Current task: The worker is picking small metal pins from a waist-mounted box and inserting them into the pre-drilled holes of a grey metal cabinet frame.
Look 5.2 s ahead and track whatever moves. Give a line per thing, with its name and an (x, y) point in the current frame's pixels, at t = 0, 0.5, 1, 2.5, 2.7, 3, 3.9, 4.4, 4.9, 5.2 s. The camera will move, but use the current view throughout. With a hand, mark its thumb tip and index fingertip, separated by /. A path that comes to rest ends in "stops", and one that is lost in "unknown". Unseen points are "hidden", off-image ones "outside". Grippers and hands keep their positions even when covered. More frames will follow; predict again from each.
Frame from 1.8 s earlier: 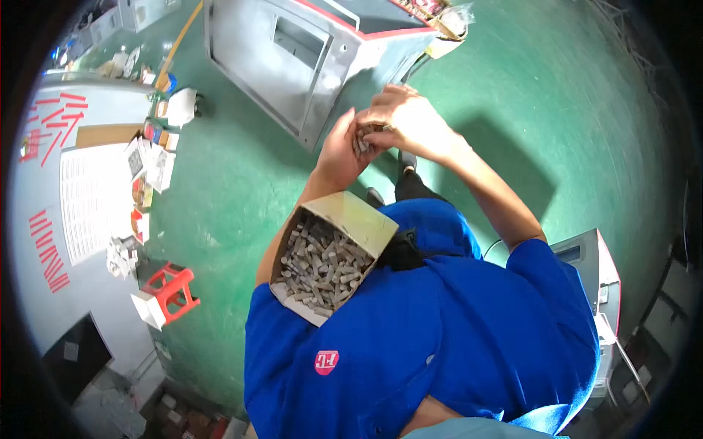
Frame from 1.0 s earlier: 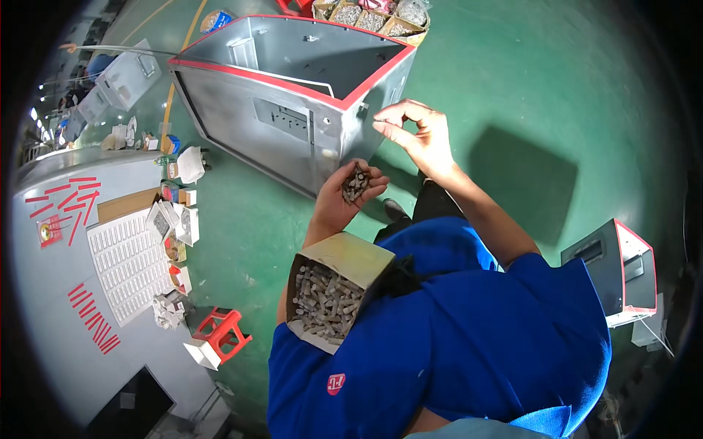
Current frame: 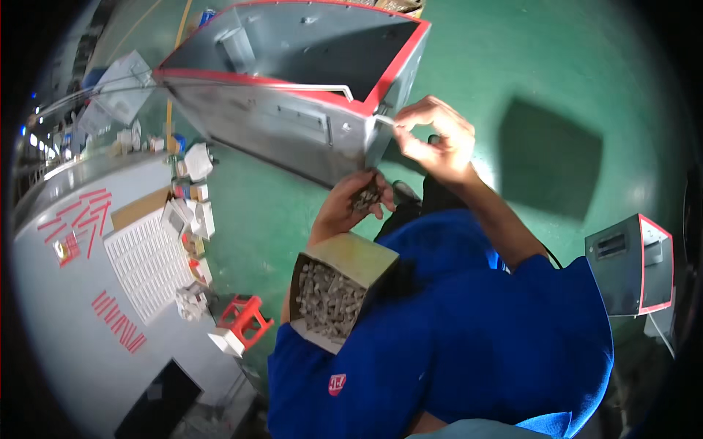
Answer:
handful of small pins: (366, 198) (391, 190) (414, 175) (371, 156) (368, 152) (369, 155) (366, 196) (364, 215) (363, 224) (362, 231)
small whitish pin: (386, 120) hidden hidden (424, 62) (423, 67) (428, 76) hidden hidden hidden hidden
small whitish pin: hidden hidden hidden hidden hidden hidden hidden hidden (426, 255) (436, 224)
left hand: (366, 173)/(380, 184) (395, 170)/(410, 178) (418, 154)/(437, 164) (373, 139)/(380, 147) (374, 135)/(378, 142) (372, 135)/(378, 144) (387, 194)/(391, 205) (375, 205)/(379, 214) (371, 212)/(375, 222) (375, 219)/(377, 228)
right hand: (399, 128)/(404, 122) (384, 123)/(375, 117) (397, 139)/(385, 123) (436, 70)/(431, 64) (436, 73)/(431, 66) (436, 79)/(434, 76) (310, 295)/(304, 288) (299, 311)/(301, 306) (410, 260)/(416, 256) (435, 229)/(440, 226)

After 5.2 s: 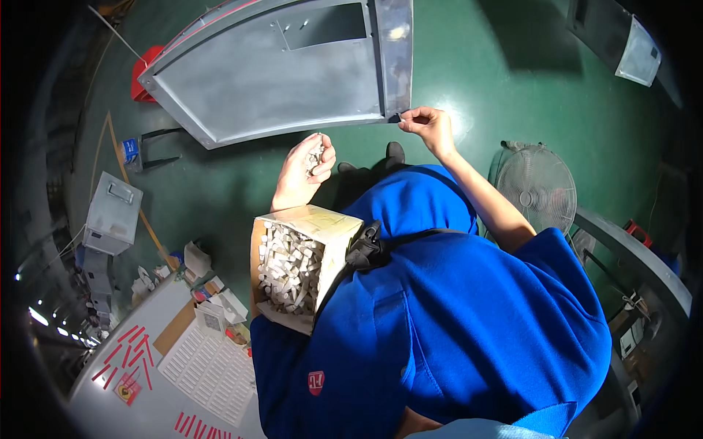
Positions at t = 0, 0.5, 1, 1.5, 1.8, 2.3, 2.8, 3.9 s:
handful of small pins: (314, 157) (292, 162) (275, 169) (252, 182) (242, 185) (239, 188) (236, 195) hidden
small whitish pin: (400, 119) (404, 137) hidden hidden hidden hidden hidden hidden
small whitish pin: hidden hidden hidden hidden hidden (182, 144) (195, 93) hidden
left hand: (318, 135)/(328, 143) (297, 141)/(307, 149) (283, 160)/(294, 163) (254, 168)/(258, 178) (244, 171)/(249, 180) (242, 174)/(248, 182) (236, 183)/(241, 189) (229, 183)/(237, 187)
right hand: (402, 124)/(405, 119) (406, 139)/(412, 137) (261, 193)/(256, 183) (213, 263)/(211, 255) (211, 260)/(207, 254) (188, 147)/(185, 143) (201, 92)/(196, 89) (200, 256)/(195, 252)

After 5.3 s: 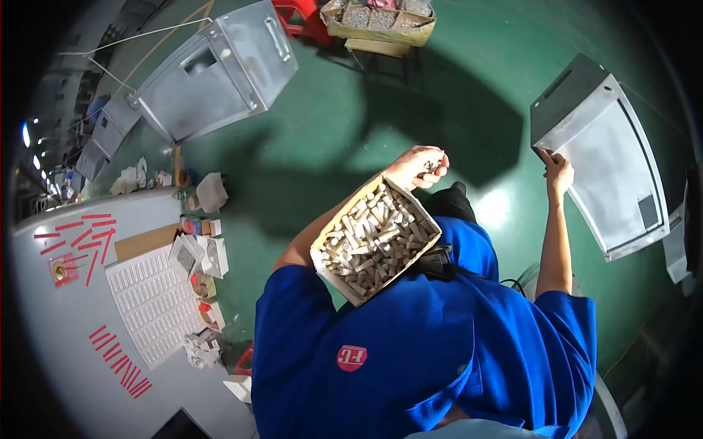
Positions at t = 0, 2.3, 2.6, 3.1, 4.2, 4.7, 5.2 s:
handful of small pins: (431, 166) (320, 160) (328, 158) (379, 133) hidden hidden (278, 121)
left hand: (440, 153)/(444, 166) (305, 151)/(313, 143) (316, 146)/(325, 140) (376, 125)/(370, 116) (262, 198)/(264, 175) (265, 185)/(271, 153) (249, 144)/(269, 119)
right hand: (543, 150)/(547, 160) (315, 73)/(313, 62) (319, 69)/(317, 64) (326, 66)/(327, 71) (253, 211)/(255, 216) (287, 157)/(283, 169) (275, 116)/(266, 119)

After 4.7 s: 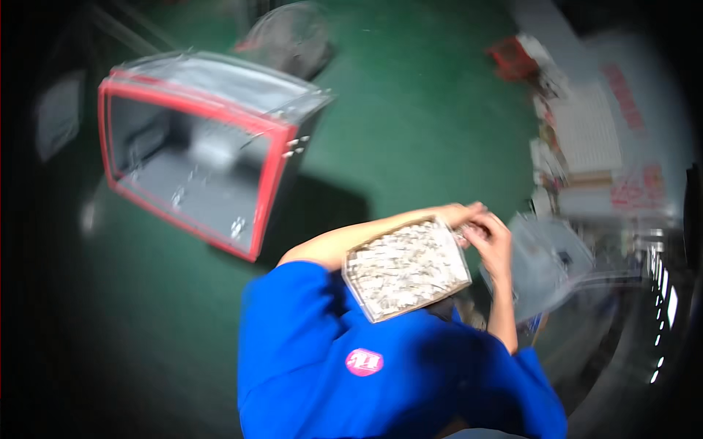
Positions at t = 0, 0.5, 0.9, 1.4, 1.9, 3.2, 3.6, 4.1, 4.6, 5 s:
handful of small pins: hidden (473, 269) (485, 284) (476, 277) hidden hidden hidden hidden hidden hidden
small whitish pin: hidden hidden hidden hidden hidden (540, 309) (546, 310) (554, 287) (553, 277) (552, 265)
left hand: (488, 207)/(483, 237) (496, 247)/(480, 272) (505, 264)/(493, 287) (490, 268)/(486, 281) (473, 266)/(463, 273) (497, 288)/(487, 292) (504, 297)/(498, 306) (504, 294)/(495, 300) (513, 298)/(504, 293) (509, 290)/(510, 289)
right hand: (470, 233)/(473, 222) (477, 273)/(483, 271) (495, 289)/(499, 287) (494, 288)/(499, 287) (474, 277)/(479, 278) (538, 312)/(537, 313) (547, 312)/(546, 311) (555, 290)/(550, 289) (554, 281)/(549, 278) (553, 269)/(549, 268)

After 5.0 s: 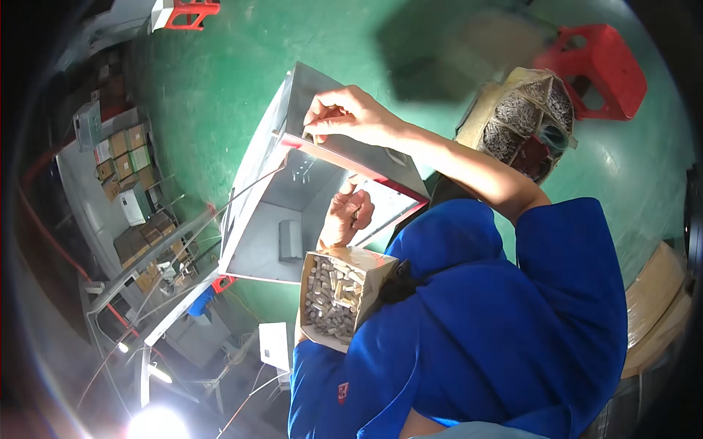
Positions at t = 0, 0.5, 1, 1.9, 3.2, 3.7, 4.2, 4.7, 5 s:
left hand: (358, 193)/(365, 177) (358, 194)/(366, 183) (358, 194)/(367, 184) (344, 188)/(350, 188) (345, 177)/(356, 183) (319, 178)/(338, 183) (297, 175)/(334, 167) (314, 164)/(375, 161) (326, 153)/(381, 164)
right hand: (311, 127)/(315, 128) (308, 131)/(309, 125) (298, 139)/(311, 138) (302, 142)/(303, 138) (295, 151)/(310, 148) (277, 184)/(290, 181) (334, 202)/(328, 190) (357, 207)/(342, 199) (351, 243)/(346, 237)

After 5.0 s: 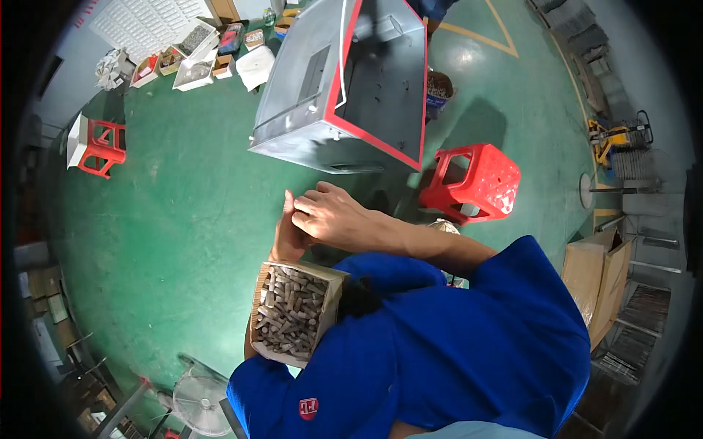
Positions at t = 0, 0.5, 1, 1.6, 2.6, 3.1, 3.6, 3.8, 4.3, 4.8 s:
handful of small pins: hidden hidden (305, 221) (317, 194) (316, 160) (315, 144) (285, 130) (281, 135) hidden hidden
small whitish pin: hidden hidden hidden hidden hidden hidden (254, 43) (237, 47) (220, 67) hidden
left hand: (280, 189)/(312, 195) (283, 194)/(312, 202) (302, 205)/(322, 209) (321, 182)/(340, 194) (290, 100)/(338, 117) (265, 121)/(312, 122) (270, 119)/(284, 112) (268, 120)/(271, 112) (264, 134)/(265, 129) (269, 143)/(276, 140)
right hand: (308, 230)/(305, 220) (296, 231)/(285, 220) (352, 178)/(354, 162) (293, 183)/(297, 168) (334, 117)/(325, 109) (322, 110)/(323, 94) (262, 40)/(258, 40) (243, 44)/(240, 44) (226, 62)/(228, 61) (221, 84)/(225, 84)

